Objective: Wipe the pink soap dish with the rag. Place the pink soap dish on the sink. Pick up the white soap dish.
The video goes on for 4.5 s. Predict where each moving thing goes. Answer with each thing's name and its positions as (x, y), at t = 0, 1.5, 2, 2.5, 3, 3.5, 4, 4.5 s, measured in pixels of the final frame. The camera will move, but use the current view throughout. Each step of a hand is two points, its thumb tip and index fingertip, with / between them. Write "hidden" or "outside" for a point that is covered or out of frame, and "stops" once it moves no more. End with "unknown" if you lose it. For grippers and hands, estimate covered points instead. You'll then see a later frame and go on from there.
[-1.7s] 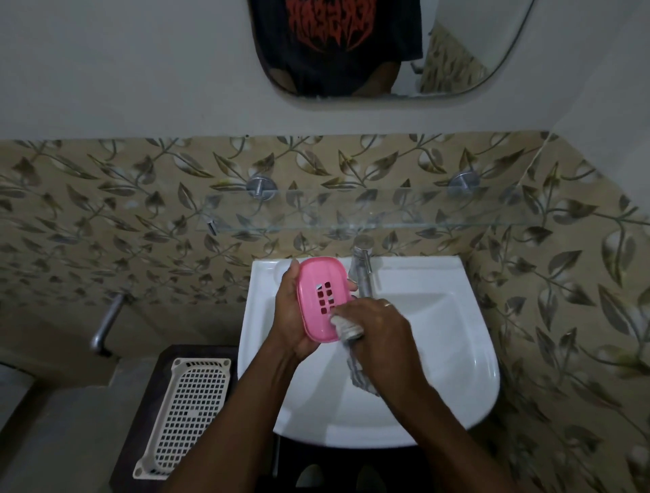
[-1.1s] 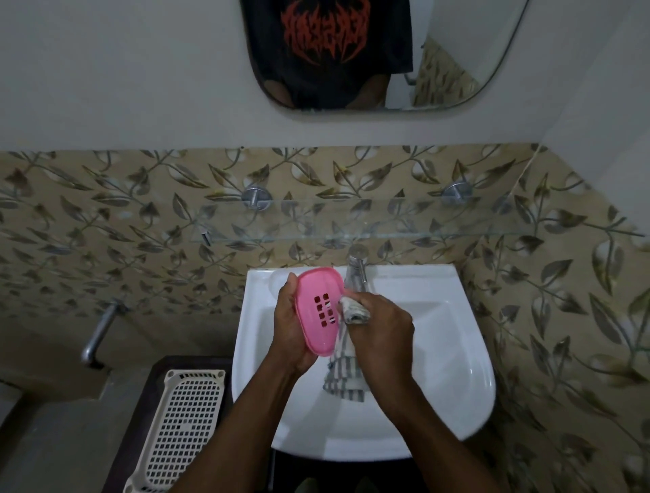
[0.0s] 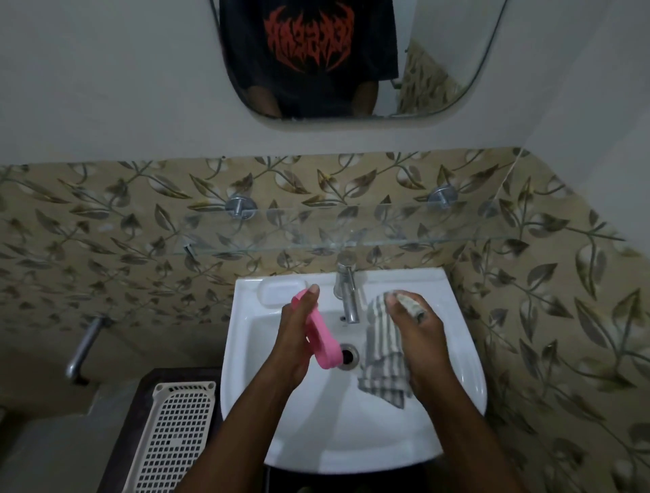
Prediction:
pink perforated soap dish: (320, 332) (403, 289) stops
white soap dish with patterned label: (280, 293) (280, 293) (280, 293) (292, 308) (305, 325) (325, 316) (328, 330) (340, 346)
green and white striped rag: (386, 348) (401, 323) (406, 338) (413, 356) (420, 377) (439, 402) (419, 396) (402, 401)
left hand: (322, 286)/(320, 299) (270, 324)/(268, 333) unknown
right hand: (386, 297)/(385, 297) (403, 287)/(386, 309) unknown

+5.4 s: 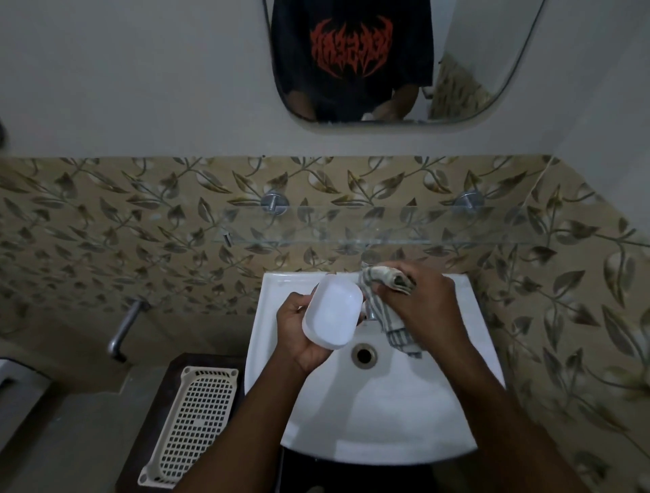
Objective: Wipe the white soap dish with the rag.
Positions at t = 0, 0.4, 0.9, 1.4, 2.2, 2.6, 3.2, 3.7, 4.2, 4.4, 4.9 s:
white soap dish with patterned label: (332, 312) (340, 322) (339, 321) (335, 322) (330, 312) (334, 313) (333, 306) (340, 291) (341, 289) (340, 294) (348, 294)
green and white striped rag: (388, 305) (345, 284) (344, 297) (344, 295) (347, 307) (348, 289) (347, 292) (357, 342) (354, 346) (354, 361) (350, 361)
left hand: (324, 295)/(341, 280) (335, 274)/(363, 275) (337, 274)/(360, 274) (332, 278)/(360, 284) (327, 272)/(349, 270) (337, 268)/(355, 267) (335, 267)/(351, 261) (339, 259)/(346, 251) (340, 260)/(348, 254) (342, 252)/(345, 259) (318, 274)/(360, 292)
right hand: (375, 285)/(373, 270) (339, 280)/(338, 282) (340, 292)/(336, 288) (342, 292)/(341, 287) (353, 310)/(341, 295) (344, 285)/(339, 284) (360, 300)/(349, 292) (355, 327)/(339, 318) (350, 330)/(335, 318) (341, 329)/(334, 322) (327, 321)/(331, 317)

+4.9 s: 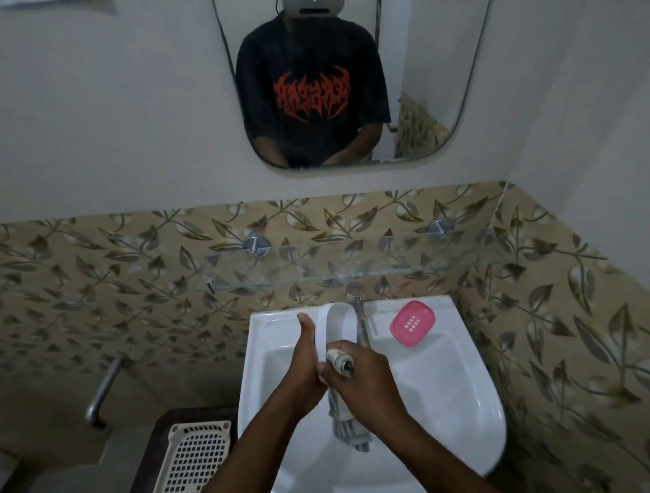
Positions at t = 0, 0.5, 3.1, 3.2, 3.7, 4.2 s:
white soap dish with patterned label: (336, 330) (321, 334) (338, 356) (331, 354) (314, 311) (322, 286)
green and white striped rag: (345, 401) (339, 381) (355, 366) (349, 364) (356, 375) (379, 331)
left hand: (305, 314)/(348, 327) (323, 326)/(345, 340) (341, 331)/(346, 313) (338, 328)/(343, 312) (316, 290)/(309, 285) (285, 269)/(307, 268)
right hand: (318, 362)/(322, 357) (354, 393)/(327, 372) (359, 326)/(358, 331) (351, 322)/(350, 328) (323, 344)/(328, 324) (357, 294)/(349, 285)

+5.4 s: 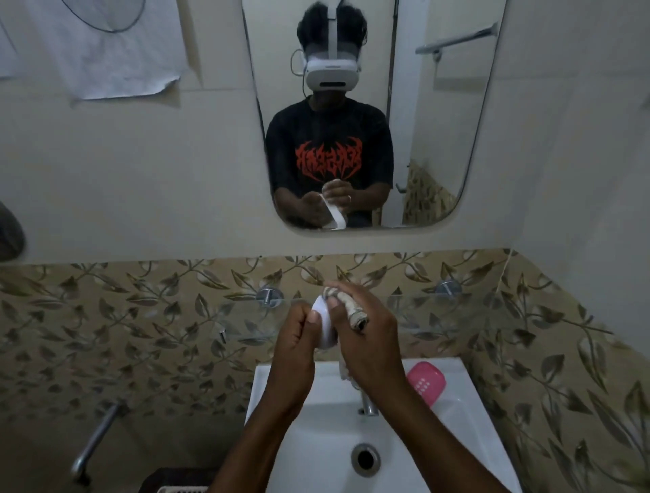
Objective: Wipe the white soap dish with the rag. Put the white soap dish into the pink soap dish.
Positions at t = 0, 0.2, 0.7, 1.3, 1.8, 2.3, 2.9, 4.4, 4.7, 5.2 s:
white soap dish with patterned label: (324, 321) (338, 324) (327, 307) (329, 306) (315, 315) (311, 318) (331, 299) (266, 397) (265, 407) (335, 418)
green and white striped rag: (348, 311) (366, 306) (352, 322) (352, 285) (353, 293) (360, 304) (322, 325) (313, 384) stops
left hand: (317, 311)/(325, 323) (326, 319)/(323, 339) (302, 308)/(312, 324) (312, 283)/(330, 282) (281, 290)/(298, 293) (269, 290)/(296, 291) (310, 307)/(327, 306) (243, 375)/(259, 382) (242, 390)/(268, 389) (312, 394)/(327, 401)
right hand: (334, 297)/(328, 283) (354, 285)/(346, 279) (352, 273)/(340, 276) (319, 288)/(340, 254) (337, 273)/(330, 269) (332, 301)/(335, 284) (303, 315)/(306, 282) (322, 385)/(324, 382) (321, 387)/(329, 384) (357, 400)/(339, 410)

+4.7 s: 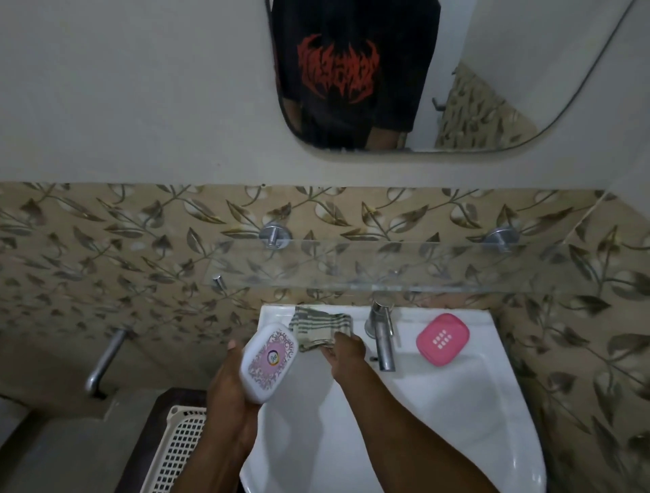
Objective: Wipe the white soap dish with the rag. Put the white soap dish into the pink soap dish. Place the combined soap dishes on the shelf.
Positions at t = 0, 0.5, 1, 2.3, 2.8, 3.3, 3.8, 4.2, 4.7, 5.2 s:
pink perforated soap dish: (443, 340) (443, 340) (452, 339) (454, 293) (390, 251) (367, 312) (355, 303) (351, 297) (395, 273) (389, 272)
white soap dish with patterned label: (269, 362) (350, 379) (487, 364) (528, 289) (448, 219) (396, 293) (381, 302) (376, 277) (398, 248) (393, 248)
left hand: (242, 343)/(273, 341) (324, 352)/(341, 360) (460, 352)/(440, 346) (496, 343)/(473, 262) (351, 185)/(417, 187) (345, 260)/(413, 257) (351, 280)/(409, 279) (323, 253)/(345, 243) (376, 273)/(362, 238) (370, 269)/(351, 244)
right hand: (332, 335)/(340, 330) (376, 362)/(353, 368) (476, 344)/(492, 351) (523, 350)/(507, 241) (413, 276)/(444, 153) (370, 315)/(418, 229) (382, 319)/(402, 249) (365, 321)/(404, 245) (411, 282)/(415, 227) (406, 282)/(418, 228)

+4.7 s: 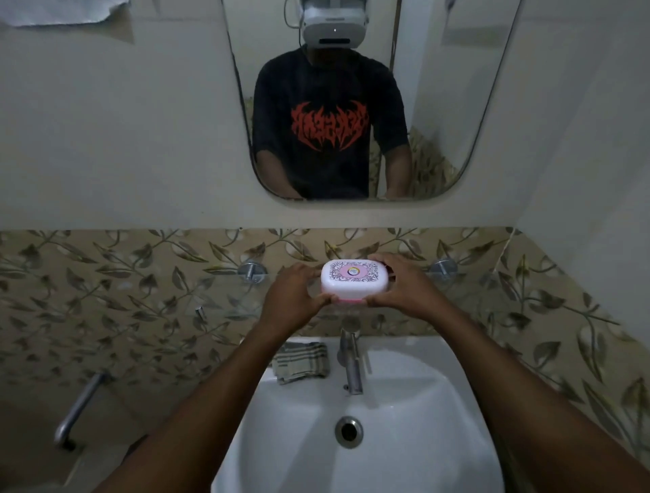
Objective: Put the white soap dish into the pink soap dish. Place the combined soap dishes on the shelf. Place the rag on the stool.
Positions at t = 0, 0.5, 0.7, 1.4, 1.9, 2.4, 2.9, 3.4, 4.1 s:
green and white striped rag: (301, 362) (301, 362) (301, 362) (289, 358) (283, 342) (241, 404) (151, 485) outside outside
left hand: (336, 298)/(324, 270) (332, 296)/(316, 276) (285, 306)/(276, 306) (267, 377)/(272, 385) (260, 373)/(273, 379) (227, 410)/(222, 407) outside outside outside
right hand: (366, 305)/(367, 259) (363, 306)/(373, 261) (364, 292)/(384, 269) (295, 390)/(300, 360) (300, 349)/(298, 347) (257, 374)/(234, 387) (165, 439)/(159, 434) (147, 476)/(157, 467) (175, 472)/(178, 461)

